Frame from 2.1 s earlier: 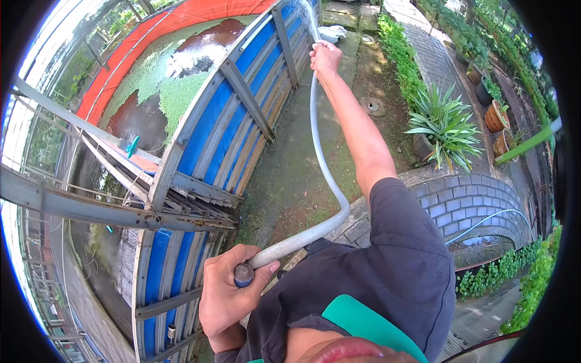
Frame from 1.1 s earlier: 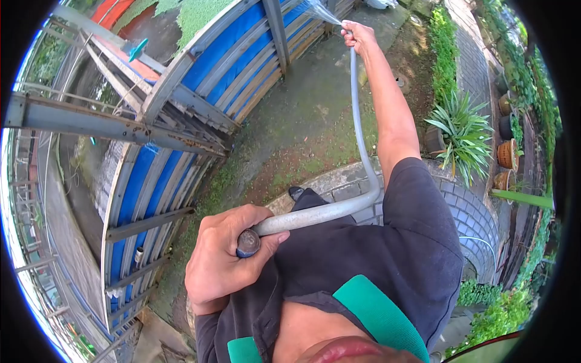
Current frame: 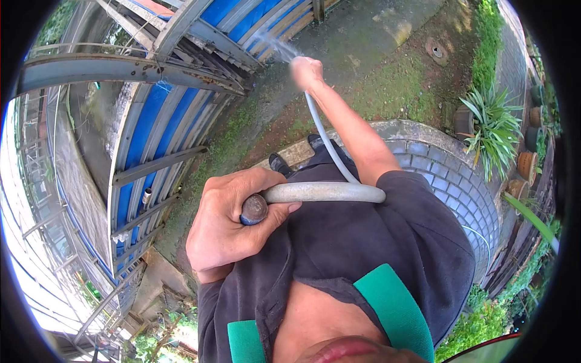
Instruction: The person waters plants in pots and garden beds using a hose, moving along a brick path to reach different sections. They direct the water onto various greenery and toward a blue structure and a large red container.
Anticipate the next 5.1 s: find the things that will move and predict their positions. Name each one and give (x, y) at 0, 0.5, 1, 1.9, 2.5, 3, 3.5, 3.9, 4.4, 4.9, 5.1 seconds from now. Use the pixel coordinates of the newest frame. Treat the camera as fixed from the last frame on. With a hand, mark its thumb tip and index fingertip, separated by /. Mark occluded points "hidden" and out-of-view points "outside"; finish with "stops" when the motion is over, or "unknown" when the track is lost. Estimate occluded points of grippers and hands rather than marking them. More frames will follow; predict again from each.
grey-blue garden hose: (374, 195) (371, 197) (360, 194) (402, 164) (387, 190) (365, 191) (387, 177) (407, 166) (396, 193) (370, 191) (369, 184)
blue-handled garden tool: (253, 211) (243, 213) (255, 213) (269, 214) (263, 222) (251, 229) (271, 230) (274, 232) (265, 233) (257, 238) (261, 237)
left hand: (292, 205)/(285, 189) (283, 206)/(276, 193) (296, 209)/(288, 195) (315, 211)/(303, 196) (303, 214)/(294, 201) (288, 217)/(281, 207) (310, 224)/(303, 212) (313, 228)/(304, 215) (304, 225)/(297, 211) (296, 225)/(286, 215) (301, 227)/(292, 217)
right hand: (294, 65)/(295, 62) (292, 71)/(292, 69) (328, 43)/(330, 41) outside (334, 38)/(335, 35) (322, 54)/(323, 52) (414, 17)/(415, 15) (457, 7)/(459, 5) (346, 35)/(346, 34) (325, 57)/(326, 55) (367, 34)/(367, 31)

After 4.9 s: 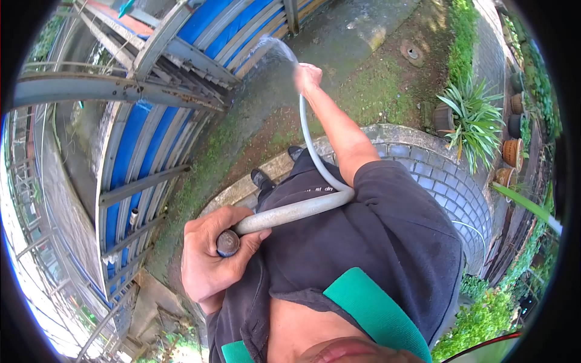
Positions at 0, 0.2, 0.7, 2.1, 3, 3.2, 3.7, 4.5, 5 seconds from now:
grey-blue garden hose: (346, 194) (344, 187) (376, 165) (355, 199) (398, 150) (395, 151) (345, 188) (383, 261) (447, 247)
blue-handled garden tool: (228, 244) (232, 243) (232, 227) (221, 236) (241, 197) (235, 203) (223, 250) (358, 264) (503, 204)
left hand: (265, 230)/(254, 220) (270, 231)/(260, 221) (274, 220)/(261, 206) (266, 226)/(253, 213) (288, 199)/(275, 185) (285, 203)/(272, 189) (267, 237)/(249, 226) (370, 265)/(368, 256) (496, 218)/(498, 211)
right hand: (297, 68)/(298, 66) (336, 41)/(336, 38) (412, 7)/(412, 4) (311, 78)/(311, 76) outside outside (339, 50)/(341, 48) (433, 236)/(435, 235) (451, 251)/(451, 250)

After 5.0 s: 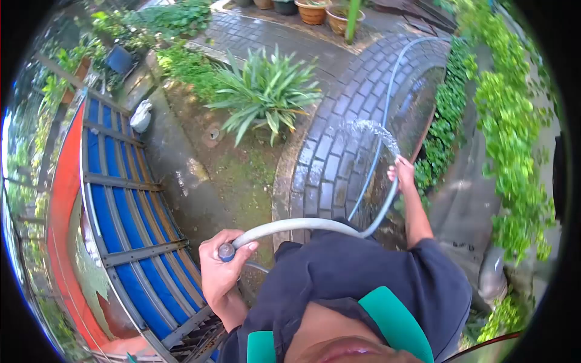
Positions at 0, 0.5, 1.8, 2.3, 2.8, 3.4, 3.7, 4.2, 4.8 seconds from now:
grey-blue garden hose: (350, 231) (359, 158) (364, 8) outside outside outside outside outside outside
blue-handled garden tool: (226, 252) (235, 137) (329, 4) outside outside outside outside outside outside
left hand: (254, 247)/(248, 241) (260, 134)/(257, 132) (340, 1)/(335, 2) outside outside outside outside outside outside
right hand: (396, 160)/(396, 155) (383, 93)/(382, 88) (317, 38)/(313, 42) (282, 18)/(279, 22) (265, 27)/(263, 31) (248, 33)/(247, 38) (258, 24)/(258, 28) (248, 8)/(246, 12) (221, 16)/(220, 20)

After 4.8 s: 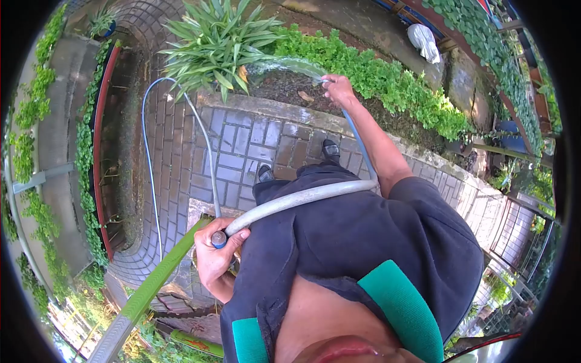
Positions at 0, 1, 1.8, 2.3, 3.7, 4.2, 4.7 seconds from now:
grey-blue garden hose: (359, 185) (446, 209) (441, 200) (439, 187) (443, 218) (448, 225) (453, 232)
blue-handled garden tool: (219, 240) (432, 136) (397, 138) (371, 125) (314, 244) (329, 249) (367, 208)
left hand: (249, 234)/(242, 226) (439, 152)/(439, 143) (411, 147)/(412, 136) (397, 131)/(392, 116) (355, 242)/(347, 213) (361, 243)/(362, 217) (385, 208)/(390, 183)
right hand: (324, 84)/(321, 78) (484, 163)/(483, 160) (472, 130)/(470, 125) (447, 99)/(442, 93) (394, 46)/(385, 42) (397, 43)/(388, 39) (436, 67)/(429, 62)

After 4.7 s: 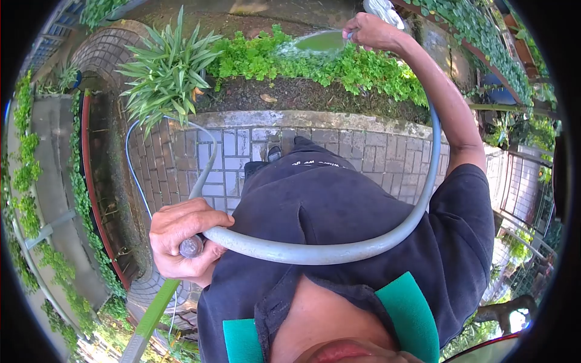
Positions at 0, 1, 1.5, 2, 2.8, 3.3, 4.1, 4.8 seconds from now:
grey-blue garden hose: (381, 243) (402, 143) (415, 160) (420, 142) (398, 134) (367, 123) (342, 106) (376, 143)
blue-handled garden tool: (191, 247) (223, 158) (271, 129) (276, 117) (243, 136) (209, 179) (197, 201) (237, 156)
left hand: (226, 241)/(225, 218) (245, 111)/(238, 113) (323, 128)/(311, 121) (328, 118)/(317, 113) (293, 118)/(282, 115) (245, 147)/(238, 148) (210, 156)/(208, 158) (268, 127)/(260, 127)
right hand: (354, 38)/(348, 35) (467, 94)/(463, 95) (478, 112)/(475, 108) (483, 114)/(482, 111) (438, 82)/(434, 79) (365, 36)/(360, 34) (315, 32)/(311, 31) (406, 71)/(402, 69)

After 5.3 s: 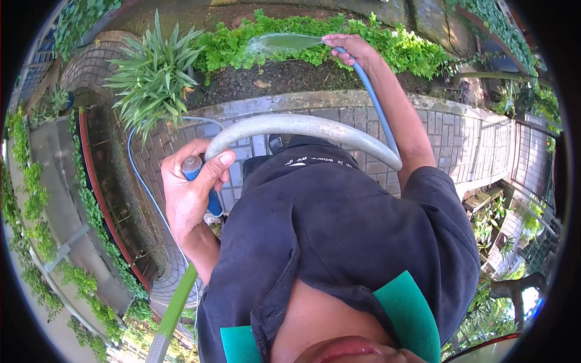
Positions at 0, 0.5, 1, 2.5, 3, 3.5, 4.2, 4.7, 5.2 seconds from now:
grey-blue garden hose: (350, 135) (335, 130) (336, 133) (336, 136) (337, 137) (337, 140) (341, 145) (349, 148) (353, 153)
blue-handled garden tool: (202, 184) (207, 180) (212, 174) (212, 170) (213, 170) (212, 169) (216, 168) (232, 160) (238, 153)
left hand: (232, 154)/(227, 155) (228, 148)/(224, 147) (236, 143)/(231, 143) (240, 143)/(234, 140) (241, 141)/(236, 141) (242, 144)/(236, 142) (248, 144)/(242, 142) (268, 137)/(260, 136) (276, 134)/(268, 133)
right hand: (329, 43)/(324, 40) (278, 45)/(275, 45) (277, 59)/(275, 59) (291, 63)/(289, 62) (296, 54)/(294, 53) (303, 63)/(301, 61) (316, 67)/(313, 66) (330, 60)/(327, 58) (346, 71)/(342, 69)

